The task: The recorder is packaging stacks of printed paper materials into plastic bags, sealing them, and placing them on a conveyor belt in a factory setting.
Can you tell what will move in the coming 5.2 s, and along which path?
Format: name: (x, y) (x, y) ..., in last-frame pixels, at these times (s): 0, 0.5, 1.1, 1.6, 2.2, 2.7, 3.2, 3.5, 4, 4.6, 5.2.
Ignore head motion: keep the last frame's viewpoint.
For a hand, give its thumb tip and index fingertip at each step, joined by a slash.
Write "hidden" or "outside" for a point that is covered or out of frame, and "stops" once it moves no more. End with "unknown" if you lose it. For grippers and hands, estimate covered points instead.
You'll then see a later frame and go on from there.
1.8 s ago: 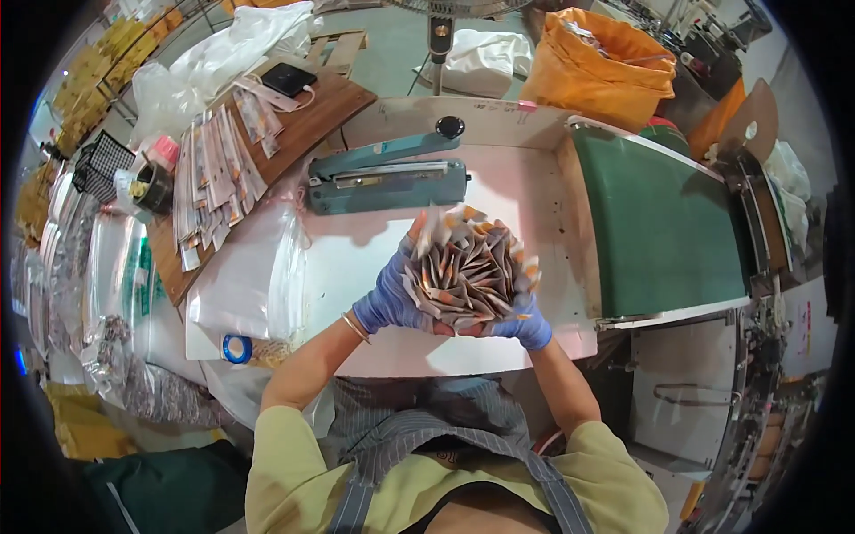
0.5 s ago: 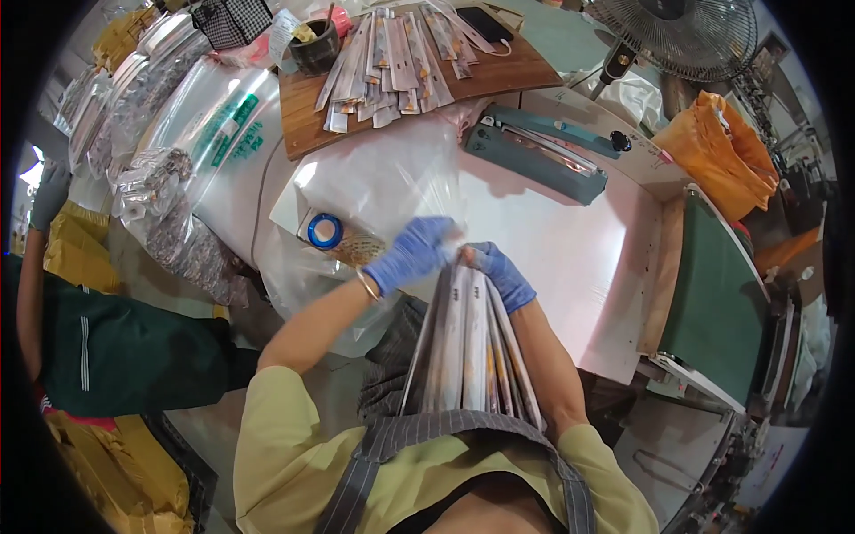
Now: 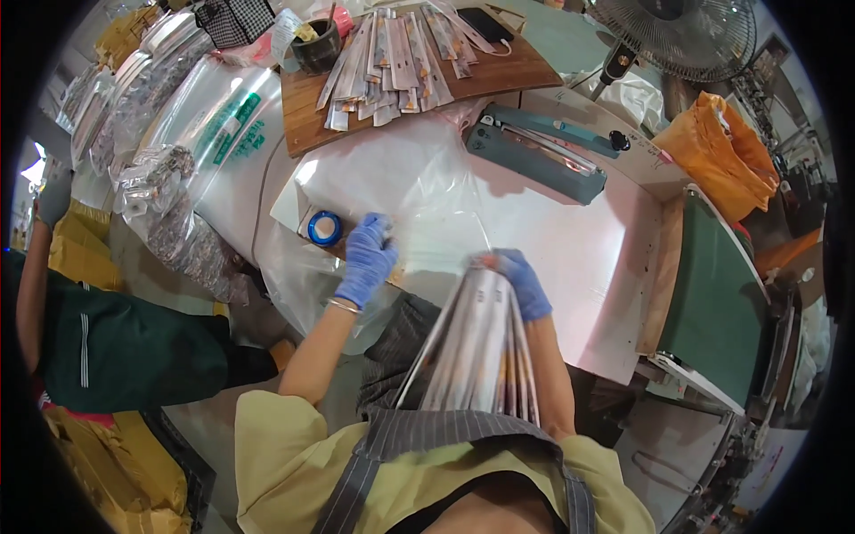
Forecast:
bundle of printed paper packets: (478, 344) (449, 339) (458, 328) (489, 335) (589, 229) (587, 251) (579, 242) (573, 269) (527, 240) (531, 231) (499, 232)
clear plastic bag: (434, 227) (409, 226) (436, 221) (523, 283) (610, 220) (602, 242) (588, 224) (583, 245) (530, 233) (532, 221) (501, 225)
left hand: (406, 247)/(401, 220) (402, 303)/(430, 282) (414, 308)/(423, 273) (491, 303)/(490, 304) (532, 149)/(553, 135) (586, 228)/(589, 213) (553, 278)/(579, 197) (588, 244)/(582, 223) (537, 200)/(519, 206) (321, 237)/(286, 247) (371, 190)/(347, 174)
right hand: (491, 258)/(477, 267) (437, 256)/(429, 234) (471, 249)/(459, 216) (556, 294)/(532, 281) (660, 260)/(670, 253) (607, 247)/(619, 226) (593, 216)/(616, 218) (640, 145)/(642, 149) (613, 157)/(611, 155) (594, 198)/(604, 190) (514, 272)/(537, 249)

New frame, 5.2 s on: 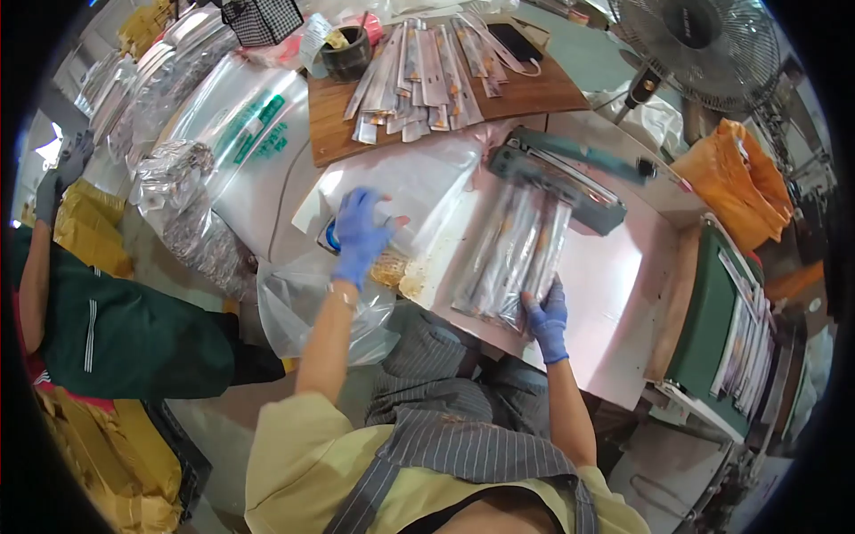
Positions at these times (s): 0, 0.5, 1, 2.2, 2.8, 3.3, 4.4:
bundle of printed paper packets: (745, 340) (745, 340) (745, 340) (740, 325) (725, 312) (686, 321) (691, 317)
clear plastic bag: (407, 187) (460, 219) (474, 239) hidden (643, 248) stops
left hand: (391, 207)/(368, 190) (449, 210)/(442, 211) (430, 231)/(443, 189) (631, 287)/(630, 260) (630, 285)/(631, 262) (642, 255)/(608, 231) (622, 339)/(644, 250)
right hand: (528, 295)/(552, 272) (510, 255)/(514, 251) (495, 282)/(502, 278) (759, 351)/(759, 361) (741, 342)/(742, 345) (651, 268)/(655, 276) (631, 364)/(694, 297)

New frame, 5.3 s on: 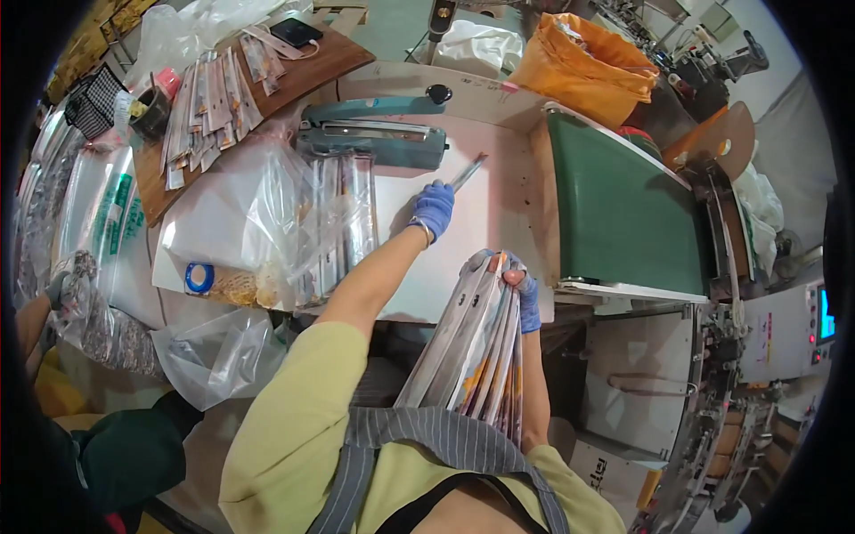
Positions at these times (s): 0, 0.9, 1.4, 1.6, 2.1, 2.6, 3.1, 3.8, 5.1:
bundle of printed paper packets: (474, 350) (408, 333) (372, 324) (368, 310) (449, 307) (435, 276) (438, 213) (433, 218) (339, 220)
clear plastic bag: (297, 220) (286, 218) (278, 231) (289, 203) (437, 227) (432, 264) (436, 187) (439, 204) (339, 214)
teal heat sealer: (371, 136) (371, 136) (371, 136) (371, 136) (371, 136) (371, 136) (371, 136) (371, 136) (375, 116)
left hand: (453, 201)/(445, 193) (329, 260)/(323, 245) (302, 309)/(307, 279) (316, 265)/(316, 252) (412, 271)/(421, 275) (387, 274)/(390, 254) (353, 94)/(362, 88) (427, 185)/(404, 167) (319, 166)/(329, 173)
right hand: (509, 271)/(491, 267) (416, 248)/(387, 246) (318, 238)/(300, 242) (355, 223)/(338, 213) (474, 261)/(449, 251) (446, 300)/(455, 264) (529, 164)/(530, 159) (494, 161)/(505, 155) (411, 130)/(432, 129)

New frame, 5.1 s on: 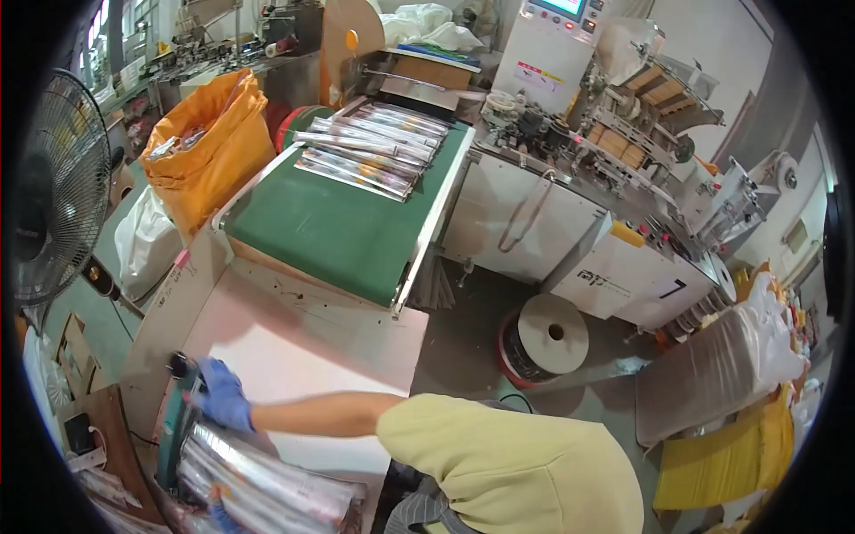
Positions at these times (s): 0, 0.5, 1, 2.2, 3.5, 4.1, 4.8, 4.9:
bundle of printed paper packets: (274, 487) (379, 480) hidden outside hidden hidden hidden hidden
clear plastic bag: (267, 483) (374, 480) hidden outside hidden hidden hidden hidden
bundle of printed paper packets: (374, 150) (374, 150) (374, 150) (374, 150) (374, 150) (374, 150) (374, 150) (312, 248)
clear plastic bag: hidden outside outside hidden outside outside (246, 509) (246, 509)
teal heat sealer: (176, 427) (194, 428) stops
left hand: (217, 489)/(224, 478) (383, 501)/(355, 512) unknown
right hand: (197, 395)/(201, 371) (415, 485)/(379, 464) unknown

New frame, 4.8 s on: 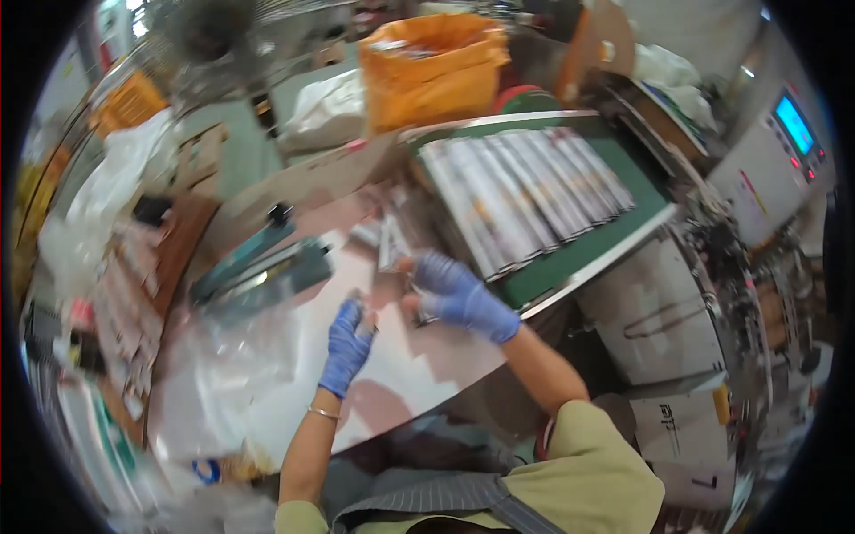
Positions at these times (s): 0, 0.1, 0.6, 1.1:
bundle of printed paper packets: (508, 200) (482, 215) (436, 236) (396, 285)
left hand: (369, 321)/(357, 298) (391, 281)/(368, 256) (380, 261)/(368, 251) (388, 258)/(377, 251)
right hand: (411, 292)/(407, 260) (506, 198)/(516, 178) (455, 185)/(474, 178) (391, 244)/(387, 252)

